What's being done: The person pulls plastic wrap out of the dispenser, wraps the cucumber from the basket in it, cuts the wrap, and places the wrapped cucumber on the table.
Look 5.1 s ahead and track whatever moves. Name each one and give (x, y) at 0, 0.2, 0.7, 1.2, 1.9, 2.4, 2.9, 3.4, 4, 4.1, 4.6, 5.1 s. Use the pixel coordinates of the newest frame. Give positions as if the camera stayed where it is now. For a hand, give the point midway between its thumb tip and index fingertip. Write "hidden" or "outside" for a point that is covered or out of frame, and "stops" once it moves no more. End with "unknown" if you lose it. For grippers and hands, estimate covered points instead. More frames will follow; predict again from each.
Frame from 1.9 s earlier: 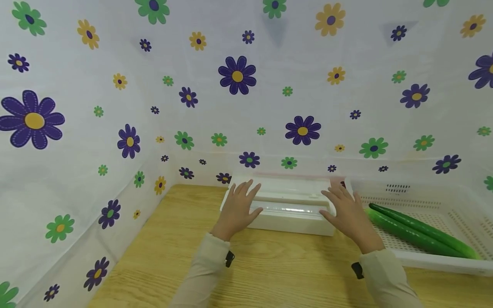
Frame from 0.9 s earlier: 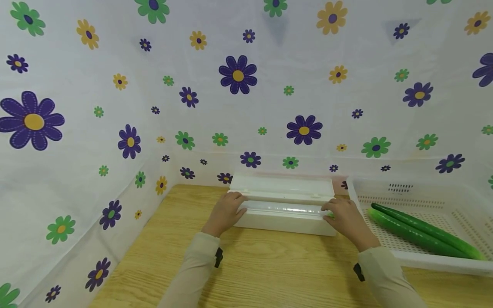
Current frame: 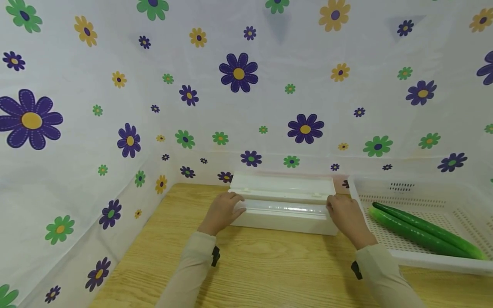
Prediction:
clear plastic wrap: (284, 208) (284, 208) (286, 207) (287, 207) (282, 206) (281, 205) (281, 205) (282, 202) (282, 199) (282, 198) (282, 195) (282, 192)
left hand: (237, 202) (239, 202) (255, 200) (245, 198) (232, 200) (231, 195) (234, 196) (233, 190) (231, 187) (231, 185) (230, 181) (229, 176)
right hand: (315, 203) (315, 203) (315, 199) (315, 200) (309, 200) (309, 200) (309, 200) (312, 194) (314, 189) (314, 188) (316, 184) (317, 178)

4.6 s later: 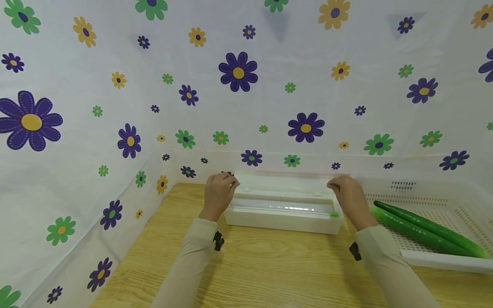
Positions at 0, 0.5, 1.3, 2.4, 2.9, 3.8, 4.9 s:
clear plastic wrap: (283, 194) (283, 191) (283, 186) (283, 180) (284, 179) (283, 191) (282, 232)
left hand: (231, 181) (229, 175) (228, 166) (225, 156) (223, 155) (213, 181) (212, 253)
right hand: (316, 183) (318, 177) (320, 168) (323, 157) (325, 156) (332, 181) (335, 260)

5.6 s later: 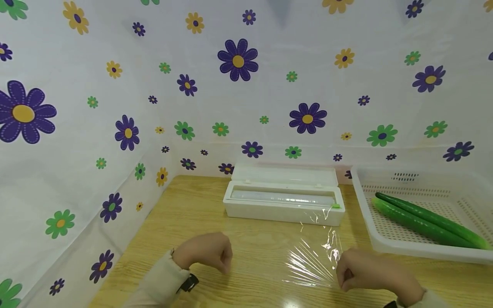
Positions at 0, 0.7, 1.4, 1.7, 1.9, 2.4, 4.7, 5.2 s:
clear plastic wrap: (284, 241) (284, 245) (285, 249) (284, 249) (284, 249) (284, 250) (286, 253) (286, 254)
left hand: (220, 265) (219, 271) (222, 275) (224, 273) (224, 272) (224, 270) stops
right hand: (329, 282) (325, 288) (324, 291) (323, 282) stops

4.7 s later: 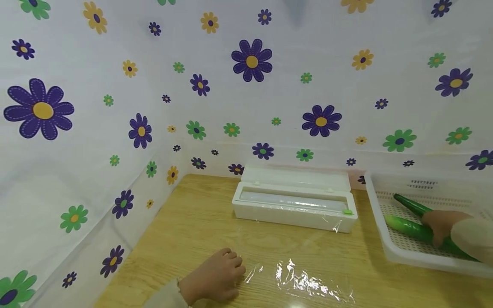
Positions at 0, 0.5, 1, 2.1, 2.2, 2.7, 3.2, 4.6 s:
green cucumber: hidden hidden hidden (311, 239) (305, 247) (292, 262) (290, 267) (292, 268)
left hand: (230, 273) (229, 269) (229, 272) (228, 272) (227, 272) (226, 273) (238, 259) (261, 259)

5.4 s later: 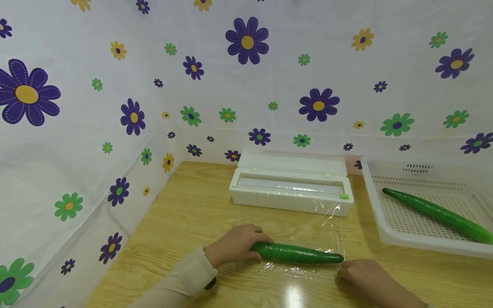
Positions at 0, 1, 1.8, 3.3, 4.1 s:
right hand: (329, 274) (318, 248) (316, 251) (314, 243) (317, 254)

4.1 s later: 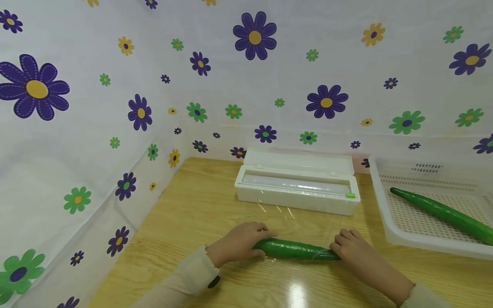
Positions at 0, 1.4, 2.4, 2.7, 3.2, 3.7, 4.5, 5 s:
left hand: (262, 240) (254, 258) (256, 246) (251, 246) (247, 234) (251, 227) (242, 237) (243, 228)
right hand: (322, 252) (321, 251) (322, 250) (322, 250) (322, 249) (322, 248) (322, 246) (323, 240)

